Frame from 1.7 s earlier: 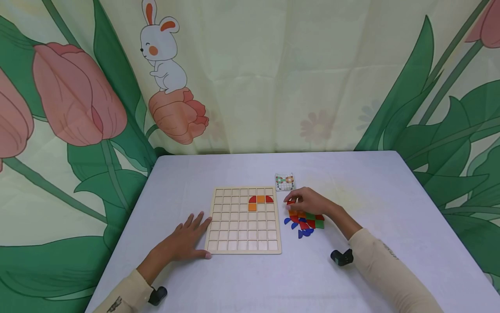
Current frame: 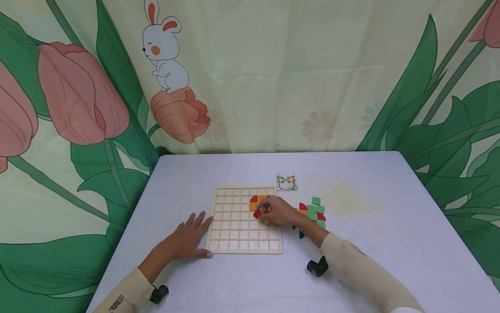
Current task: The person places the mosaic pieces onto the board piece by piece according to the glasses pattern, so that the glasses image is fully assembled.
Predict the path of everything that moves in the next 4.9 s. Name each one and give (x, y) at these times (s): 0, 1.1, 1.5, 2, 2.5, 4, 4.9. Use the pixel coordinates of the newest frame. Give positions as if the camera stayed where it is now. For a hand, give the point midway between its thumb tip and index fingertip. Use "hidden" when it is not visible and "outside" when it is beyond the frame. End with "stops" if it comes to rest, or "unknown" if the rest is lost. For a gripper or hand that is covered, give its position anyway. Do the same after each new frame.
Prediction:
right hand: (260, 217) (258, 217) (258, 217) (266, 216) (291, 207) (294, 213) (292, 213)

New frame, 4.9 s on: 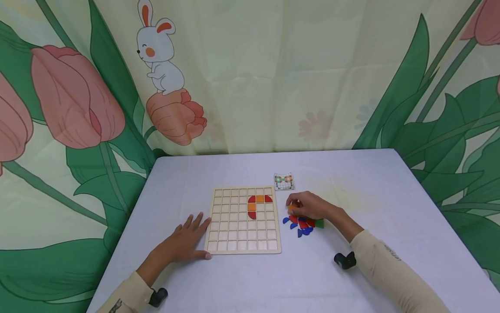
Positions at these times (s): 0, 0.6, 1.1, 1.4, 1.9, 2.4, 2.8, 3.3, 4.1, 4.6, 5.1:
orange square tile: (291, 207) (285, 206) (279, 209) (274, 209) (268, 213) (264, 214) stops
right hand: (290, 212) (284, 210) (278, 213) (274, 213) (271, 215) (265, 216) (263, 218) (263, 218) (263, 217) (268, 217) (290, 206)

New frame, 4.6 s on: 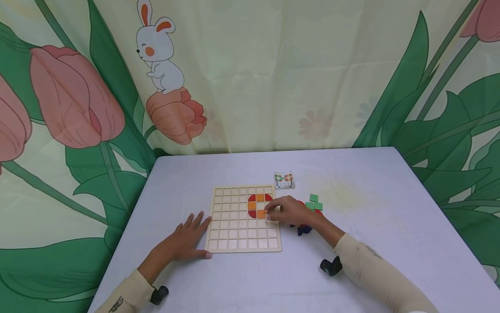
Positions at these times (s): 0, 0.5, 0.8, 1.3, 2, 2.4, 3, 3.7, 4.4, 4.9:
red quarter-circle tile: (301, 203) (301, 204) (300, 204) (299, 202) (296, 198) (290, 202) (280, 209) (275, 210) (272, 212) (270, 213)
right hand: (269, 216) (291, 205) (302, 204) (302, 204) (295, 205) (289, 207) (280, 210) (276, 210) (272, 213) (270, 214)

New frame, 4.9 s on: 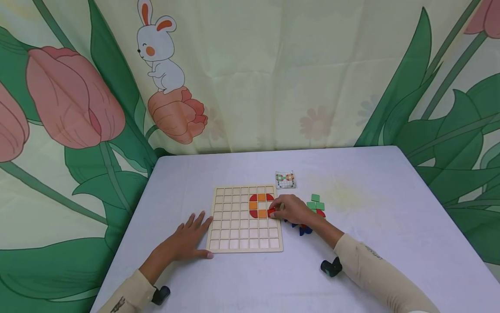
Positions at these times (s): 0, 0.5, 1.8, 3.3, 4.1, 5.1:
orange square tile: hidden hidden hidden (303, 211) (300, 207) (278, 204)
right hand: (272, 214) (272, 215) (286, 203) (304, 213) (300, 211) (281, 206)

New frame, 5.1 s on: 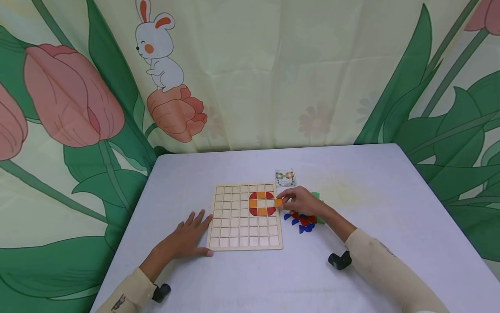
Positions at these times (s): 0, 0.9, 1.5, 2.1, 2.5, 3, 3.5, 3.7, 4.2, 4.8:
blue semicircle tile: (287, 216) (287, 216) (287, 216) (287, 216) (287, 216) (286, 216) (287, 215) (284, 215) (280, 215) (277, 218)
right hand: (281, 204) (273, 203) (272, 203) (277, 204) (286, 214) (285, 218) (286, 221) (285, 220) (280, 218) (278, 222)

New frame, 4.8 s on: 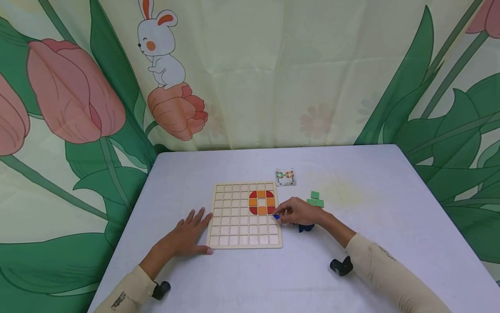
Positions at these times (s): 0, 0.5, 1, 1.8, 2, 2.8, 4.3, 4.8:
right hand: (278, 220) (273, 222) (276, 221) (274, 221) (274, 221) (305, 222) (315, 232) (313, 230)

